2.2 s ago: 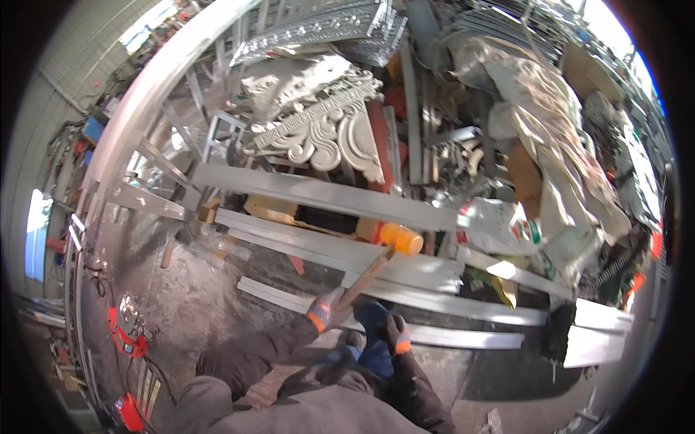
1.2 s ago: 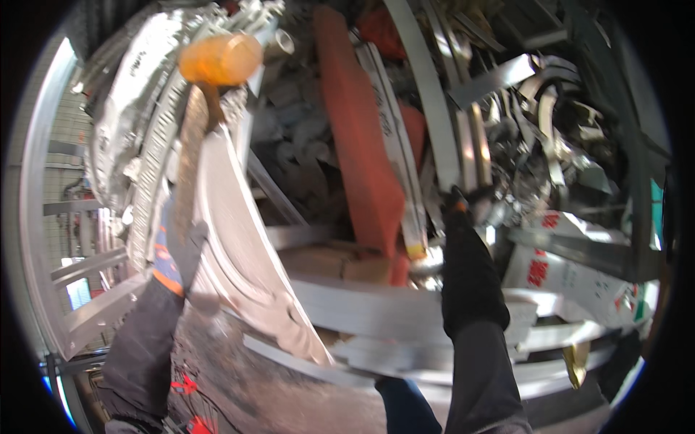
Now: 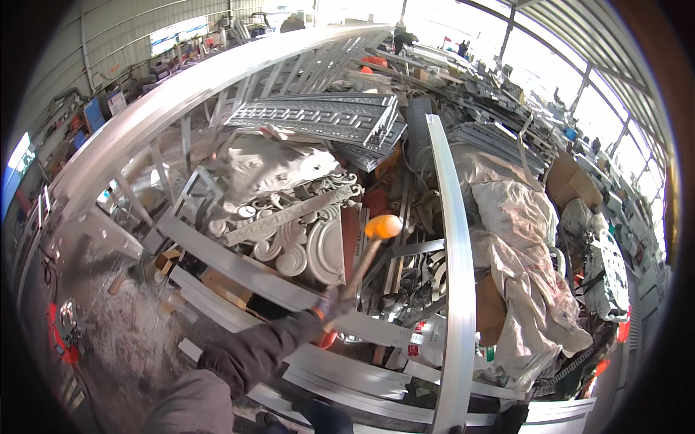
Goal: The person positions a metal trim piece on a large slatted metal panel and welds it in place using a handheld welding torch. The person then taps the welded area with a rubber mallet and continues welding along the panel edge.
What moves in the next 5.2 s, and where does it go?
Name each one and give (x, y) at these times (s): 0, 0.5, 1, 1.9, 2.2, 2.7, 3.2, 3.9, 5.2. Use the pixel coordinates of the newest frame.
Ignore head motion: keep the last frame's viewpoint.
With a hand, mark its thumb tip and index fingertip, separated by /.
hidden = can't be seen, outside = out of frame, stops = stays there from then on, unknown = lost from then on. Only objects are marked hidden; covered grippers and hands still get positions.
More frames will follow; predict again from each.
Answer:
orange rubber mallet with wooden handle: (370, 252) (320, 292) (237, 360) hidden hidden hidden hidden hidden hidden
long hollow aluminum profile: (459, 277) (349, 366) (198, 337) (96, 383) (88, 376) (79, 387) (72, 388) (61, 342) hidden
left hand: (345, 286)/(356, 291) (345, 347)/(351, 339) (281, 422)/(275, 407) (69, 394)/(70, 398) unknown
right hand: (455, 429)/(455, 418) outside (251, 395)/(255, 378) (186, 394)/(180, 386) (177, 392)/(170, 383) (146, 401)/(143, 388) unknown

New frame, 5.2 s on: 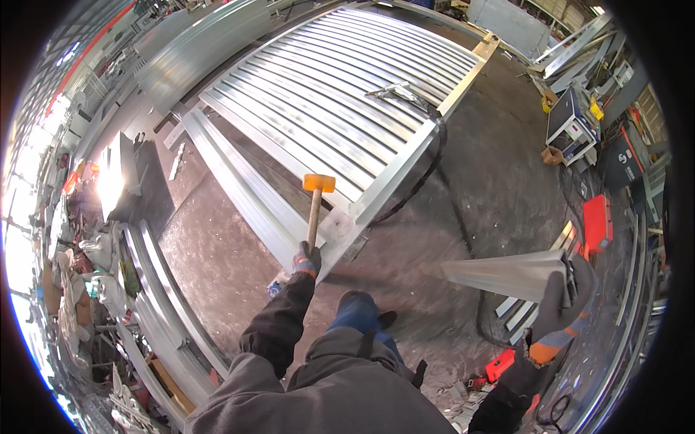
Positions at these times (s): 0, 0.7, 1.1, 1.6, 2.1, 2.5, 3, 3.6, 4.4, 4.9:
orange rubber mallet with wooden handle: (316, 204) (345, 194) stops
long hollow aluminum profile: (502, 275) (496, 209) (541, 229) (568, 261) (574, 244) (574, 247) (571, 242) (553, 235) (549, 225) (554, 229)
left hand: (314, 249)/(306, 246) (403, 217)/(387, 187) (547, 256)/(541, 197) (562, 287)/(570, 237) (580, 266)/(581, 220) (577, 269)/(580, 226) (577, 218)/(590, 203) (567, 212)/(573, 193) (565, 185)/(568, 173) (560, 206)/(562, 190)
right hand: (556, 275)/(574, 257) (506, 194)/(530, 163) (556, 208)/(548, 186) (581, 241)/(579, 227) (588, 254)/(600, 231) (593, 250)/(597, 236) (585, 231)/(591, 209) (556, 211)/(564, 195) (559, 190)/(565, 182) (562, 210)/(570, 194)

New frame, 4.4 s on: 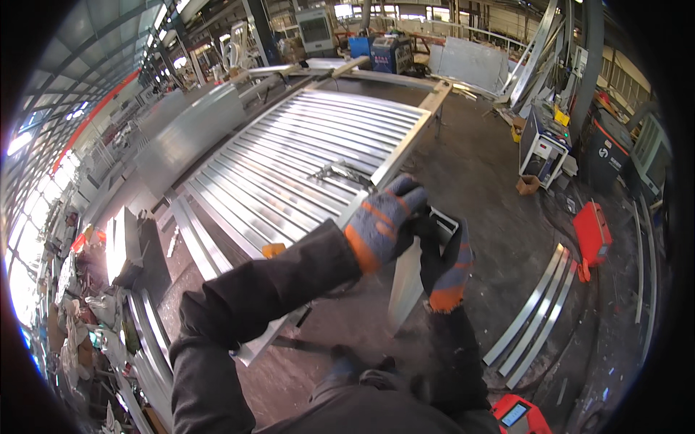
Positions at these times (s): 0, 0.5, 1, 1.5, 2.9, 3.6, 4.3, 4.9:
long hollow aluminum profile: (410, 273) (426, 277) (441, 290) (447, 251) (210, 395) (188, 404) (163, 418) outside
left hand: (421, 225)/(419, 210) (423, 250)/(424, 231) (424, 285)/(422, 261) (416, 286)/(410, 265) outside outside outside outside
right hand: (425, 231)/(433, 219) (444, 251)/(450, 231) (438, 280)/(452, 263) (472, 214)/(473, 202) (186, 274)/(178, 279) (144, 256)/(147, 255) (149, 347)/(154, 352) (153, 421)/(159, 424)

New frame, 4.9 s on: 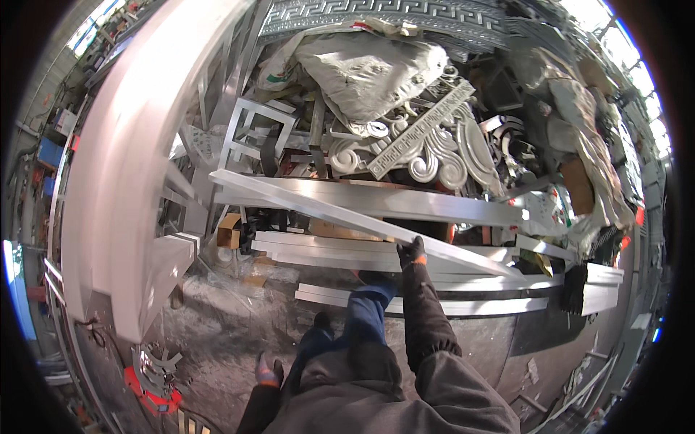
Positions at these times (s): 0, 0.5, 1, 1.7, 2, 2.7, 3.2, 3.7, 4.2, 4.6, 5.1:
long hollow aluminum profile: (375, 227) (359, 204) (358, 197) (358, 197) hidden hidden hidden hidden hidden hidden hidden
left hand: (281, 362)/(271, 352) (336, 393)/(326, 390) (358, 394)/(351, 393) (380, 395)/(381, 392) (378, 392)/(381, 388) outside outside outside outside outside outside
right hand: (421, 235)/(412, 235) (403, 187)/(400, 189) (396, 205)/(394, 206) (360, 270)/(368, 268) (285, 343)/(290, 340) (211, 403)/(214, 402) outside outside outside outside unknown

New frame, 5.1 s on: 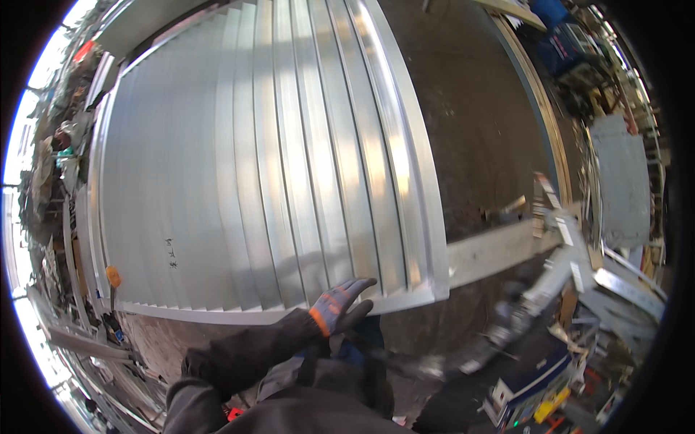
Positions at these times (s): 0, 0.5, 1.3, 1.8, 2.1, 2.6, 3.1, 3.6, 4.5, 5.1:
silver handheld welding torch with cable: (565, 255) (509, 55) (363, 52) (365, 48) (365, 47) (365, 51) (364, 51) (369, 51) (368, 54) (362, 108)
left hand: (369, 304)/(375, 281) (410, 172)/(421, 149) (383, 129)/(402, 137) (384, 125)/(406, 135) (384, 124)/(407, 136) (378, 124)/(405, 134) (376, 123)/(405, 135) (374, 121)/(405, 136) (389, 125)/(407, 136) (404, 179)/(413, 162)
right hand: (554, 297)/(538, 268) (502, 85)/(501, 82) (359, 112)/(375, 99) (364, 104)/(375, 96) (365, 102)/(374, 96) (362, 105)/(376, 98) (362, 107)/(375, 102) (360, 106)/(373, 99) (355, 110)/(372, 100) (333, 174)/(372, 143)

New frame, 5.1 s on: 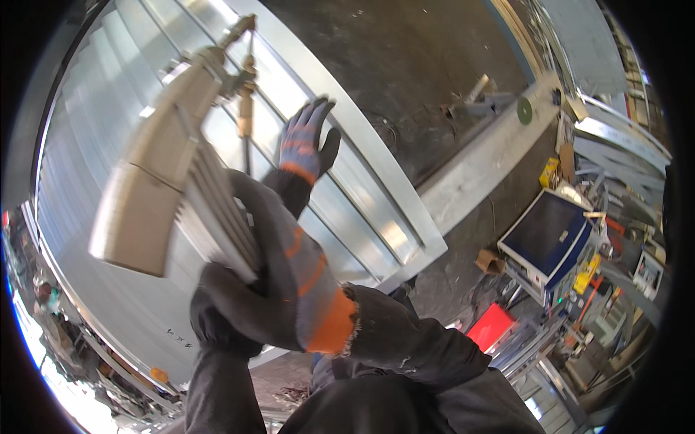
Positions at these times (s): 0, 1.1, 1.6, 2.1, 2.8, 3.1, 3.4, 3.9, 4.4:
silver handheld welding torch with cable: (179, 163) (354, 271) (363, 257) (366, 259) (365, 257) (362, 257) (361, 261) (355, 265) (354, 269)
left hand: (333, 134)/(333, 109) (303, 366)/(310, 367) (297, 352)/(297, 365) (301, 352)/(309, 363) (290, 370)/(291, 362) (287, 372)/(289, 361) (291, 362)/(293, 364) (286, 362)/(286, 369) (285, 366)/(286, 371)
right hand: (218, 274)/(241, 176) (329, 331)/(365, 286) (334, 310)/(375, 277) (343, 313)/(383, 278) (345, 310)/(382, 278) (342, 311)/(376, 279) (339, 312)/(378, 281) (332, 316)/(373, 286) (328, 319)/(371, 289)

